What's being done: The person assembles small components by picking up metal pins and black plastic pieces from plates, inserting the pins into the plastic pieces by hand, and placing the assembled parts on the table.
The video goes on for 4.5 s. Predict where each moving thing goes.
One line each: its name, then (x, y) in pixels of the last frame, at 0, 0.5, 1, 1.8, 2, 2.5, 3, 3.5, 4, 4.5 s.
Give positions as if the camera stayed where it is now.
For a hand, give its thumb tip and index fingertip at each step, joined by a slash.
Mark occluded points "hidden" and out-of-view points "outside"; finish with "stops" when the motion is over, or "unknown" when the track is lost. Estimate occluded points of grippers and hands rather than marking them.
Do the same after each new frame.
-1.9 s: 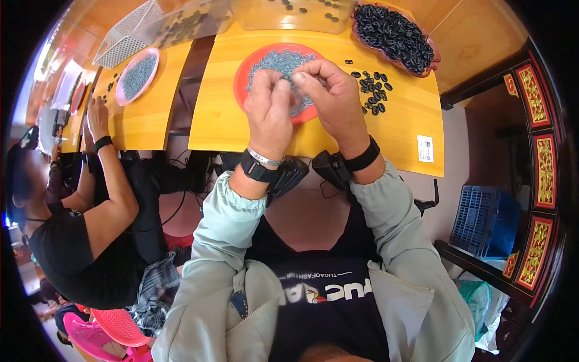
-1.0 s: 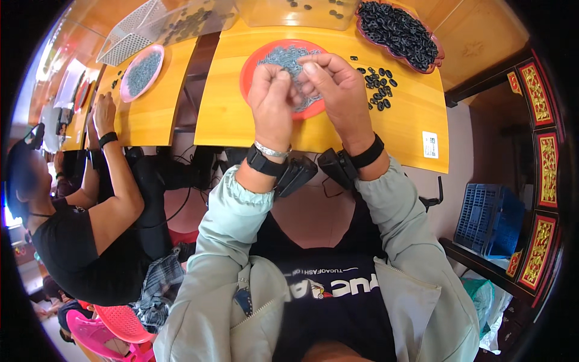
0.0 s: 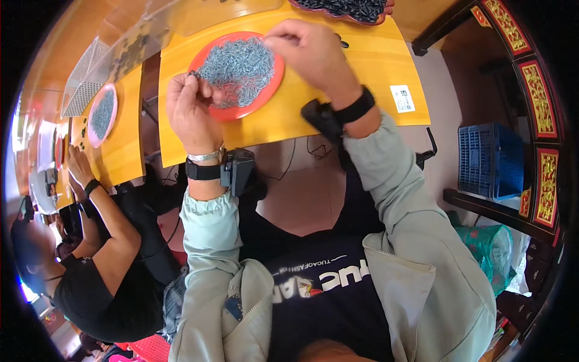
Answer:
small black plastic insert: (193, 73) (208, 61) (230, 63) (270, 69) (267, 68) (276, 58) (264, 63) (271, 83) (275, 72) (272, 56)
black oval plastic shell: hidden hidden hidden (294, 64) (284, 67) (288, 58) (292, 65) (299, 88) (296, 67) (294, 54)
left hand: (189, 77)/(196, 79) (206, 64)/(212, 68) unknown
right hand: (270, 43)/(274, 39) (300, 37)/(301, 32) (323, 42)/(318, 41) (302, 65)/(291, 56) (293, 69)/(283, 60) (297, 69)/(285, 49) (303, 68)/(286, 59) (310, 90)/(290, 82) (307, 70)/(298, 60) (304, 59)/(297, 46)

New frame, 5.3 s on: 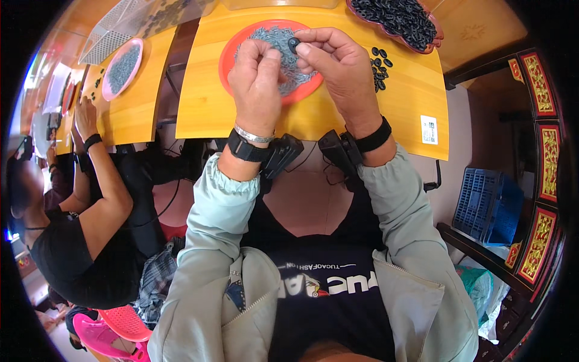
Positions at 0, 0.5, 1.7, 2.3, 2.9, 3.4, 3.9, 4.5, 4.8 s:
black oval plastic shell: (294, 45) hidden (295, 52) (292, 59) (305, 74) hidden hidden hidden hidden
left hand: (274, 54)/(276, 58) (275, 53)/(276, 56) (275, 50)/(300, 29) (276, 57)/(306, 34) (270, 55)/(303, 43) (246, 40)/(266, 39) (227, 38)/(246, 35) stops

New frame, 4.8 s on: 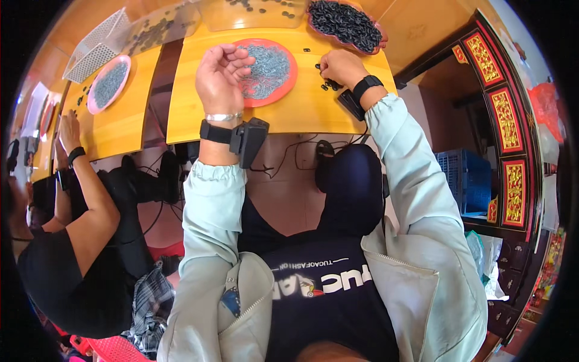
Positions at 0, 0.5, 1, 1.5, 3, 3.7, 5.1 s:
small black plastic insert: (318, 66) (300, 46) (276, 55) (269, 60) (246, 56) (223, 51) (258, 60)
left hand: (214, 49)/(230, 49) (241, 50)/(255, 53) (263, 61)/(272, 61) (257, 61)/(260, 60) (241, 56)/(248, 62) (217, 50)/(224, 55) (253, 60)/(259, 65)
right hand: (327, 74)/(327, 70) (304, 52)/(304, 50) (283, 56)/(272, 47) (278, 57)/(273, 56) (279, 59)/(276, 60) (266, 79)/(267, 78) (275, 63)/(273, 58)

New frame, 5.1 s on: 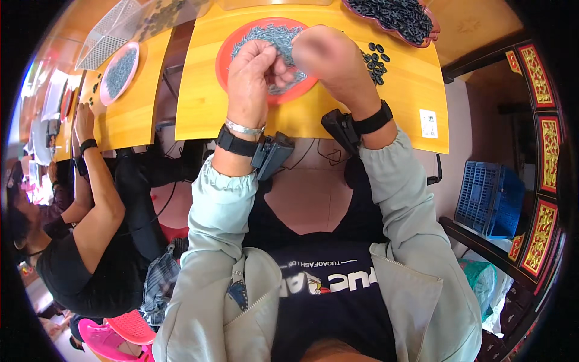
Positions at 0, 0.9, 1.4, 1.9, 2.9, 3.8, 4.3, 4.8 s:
left hand: (269, 48)/(277, 54) (260, 45)/(272, 49) (272, 47)/(279, 54) (278, 50)/(282, 56) (283, 55)/(285, 58) (275, 52)/(281, 57) (262, 51)/(269, 58) (266, 51)/(272, 60)
right hand: (297, 52)/(295, 46) (300, 50)/(297, 45) (299, 52)/(299, 46) (298, 53)/(299, 46) (299, 56)/(300, 51) (302, 51)/(290, 44) (286, 62)/(280, 47) (291, 59)/(283, 46)

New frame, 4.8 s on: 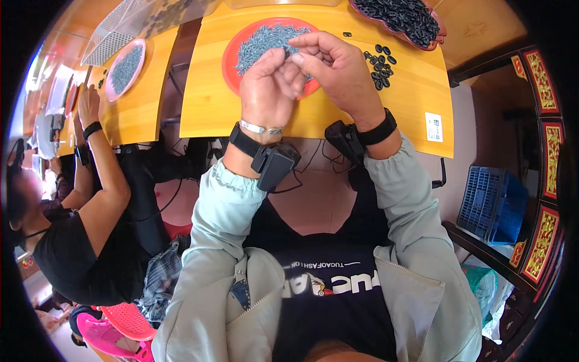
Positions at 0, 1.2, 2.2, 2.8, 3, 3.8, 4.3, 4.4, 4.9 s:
small black plastic insert: (287, 54) (74, 112) hidden hidden hidden hidden hidden hidden hidden
left hand: (275, 51)/(281, 60) (89, 124)/(89, 125) (55, 255)/(76, 258) (112, 167)/(135, 177) (167, 120)/(188, 135) (229, 4)/(261, 11) outside outside outside/(305, 7)
right hand: (300, 60)/(292, 46) (278, 77)/(271, 76) (293, 74)/(288, 67) unknown

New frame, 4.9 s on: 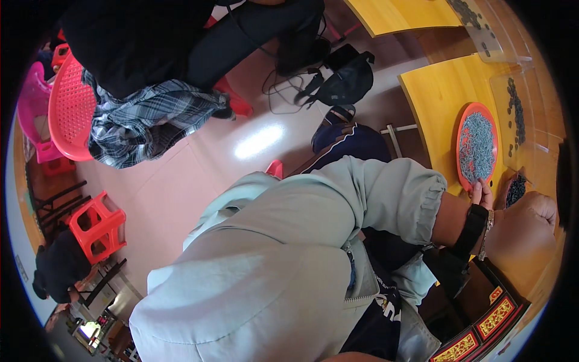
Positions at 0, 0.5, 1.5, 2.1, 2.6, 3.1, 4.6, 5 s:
small black plastic insert: hidden hidden (537, 105) (535, 133) (518, 151) (504, 175) (503, 185) (503, 180)
black oval plastic shell: hidden hidden hidden (479, 201) (479, 201) (479, 199) (502, 193) (500, 187)
left hand: (545, 241)/(536, 252) (538, 216)/(531, 224) (533, 92)/(538, 113) (534, 121)/(536, 140) (521, 142)/(516, 151) (507, 168)/(502, 174) (504, 178)/(500, 185) (505, 172)/(499, 181)
right hand: (480, 184)/(476, 183) (491, 180)/(491, 176) (499, 189)/(501, 187) (487, 222)/(490, 221) (481, 205)/(484, 202) (479, 201)/(480, 203) (500, 198)/(505, 184) (496, 194)/(503, 180)

